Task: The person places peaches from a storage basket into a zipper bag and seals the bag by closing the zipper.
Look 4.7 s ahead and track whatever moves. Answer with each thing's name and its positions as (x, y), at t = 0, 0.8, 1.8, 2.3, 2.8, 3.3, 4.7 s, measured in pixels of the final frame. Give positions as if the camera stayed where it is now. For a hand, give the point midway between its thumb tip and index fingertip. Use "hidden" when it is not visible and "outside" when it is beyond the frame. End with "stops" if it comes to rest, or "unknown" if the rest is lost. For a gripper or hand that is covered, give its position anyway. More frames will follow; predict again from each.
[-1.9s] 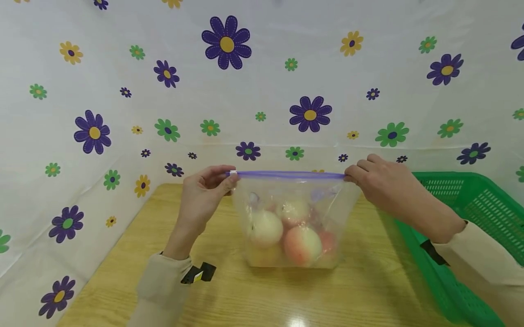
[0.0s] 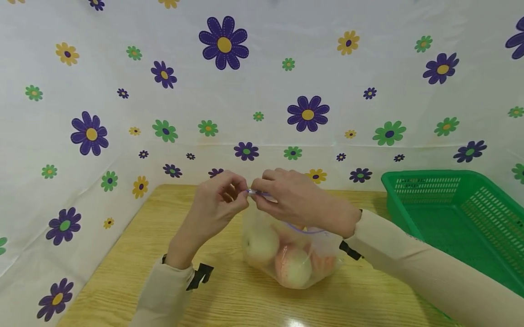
left hand: (238, 192) (237, 194) (230, 196) (230, 197) (229, 200) (236, 199) (233, 202)
right hand: (248, 194) (252, 196) (249, 199) (252, 199) (255, 202) (260, 203) (268, 208)

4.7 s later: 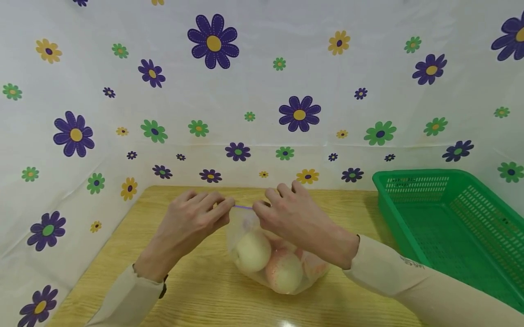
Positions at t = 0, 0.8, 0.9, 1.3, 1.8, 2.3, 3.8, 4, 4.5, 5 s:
clear zipper bag of peaches: (277, 251) (277, 247) (277, 247) (275, 231) (276, 230) (275, 232) (276, 237) stops
left hand: (223, 204) (216, 205) (214, 205) (210, 203) (213, 191) (211, 194) (212, 201) stops
right hand: (260, 210) (264, 208) (266, 204) (271, 190) (272, 191) (272, 194) (273, 199) (273, 200) (276, 201) (279, 201)

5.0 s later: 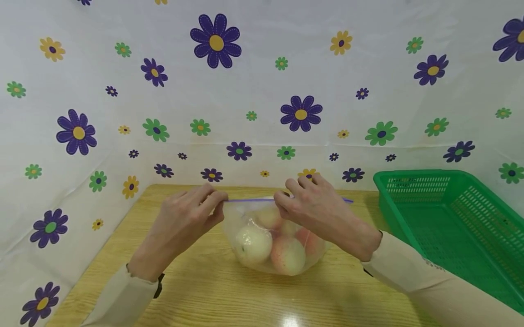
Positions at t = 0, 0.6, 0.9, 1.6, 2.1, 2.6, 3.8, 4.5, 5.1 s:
left hand: (214, 200) (215, 202) (215, 204) (224, 218) (224, 218) (223, 219) stops
right hand: (280, 201) (282, 204) (281, 206) (287, 218) (288, 218) (291, 220) (296, 223) (297, 225) (301, 223)

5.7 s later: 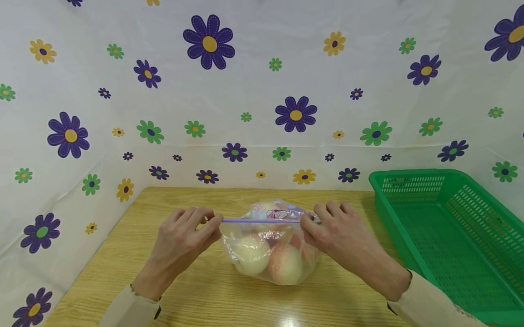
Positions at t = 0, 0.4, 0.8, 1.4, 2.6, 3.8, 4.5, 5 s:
right hand: (299, 223) (302, 223) (302, 222) (304, 224) (308, 225) (312, 223) (310, 217) (311, 217)

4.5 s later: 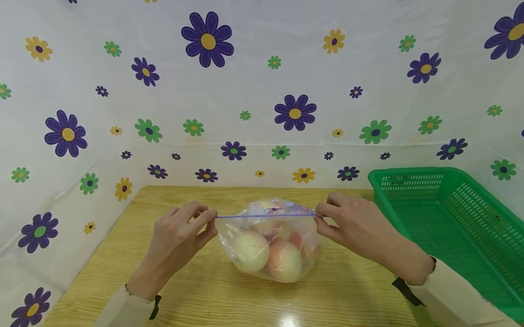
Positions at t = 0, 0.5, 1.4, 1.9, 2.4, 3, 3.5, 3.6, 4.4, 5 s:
left hand: (208, 216) (208, 215) (208, 216) (208, 216) (208, 216) (207, 216) (207, 216) (207, 216) (204, 213) (209, 195)
right hand: (309, 216) (310, 216) (314, 216) (316, 217) (318, 217) (319, 216) (320, 216) (321, 216) (324, 215) (346, 210)

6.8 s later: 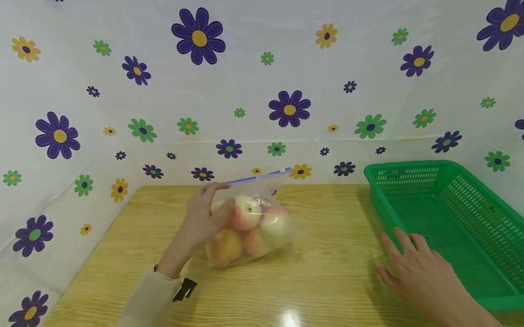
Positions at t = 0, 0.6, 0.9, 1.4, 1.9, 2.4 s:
clear zipper bag of peaches: (251, 221) (259, 216) (266, 217) (267, 216) (262, 218) hidden
left hand: (228, 194) (264, 197) (275, 199) (279, 199) (269, 204) unknown

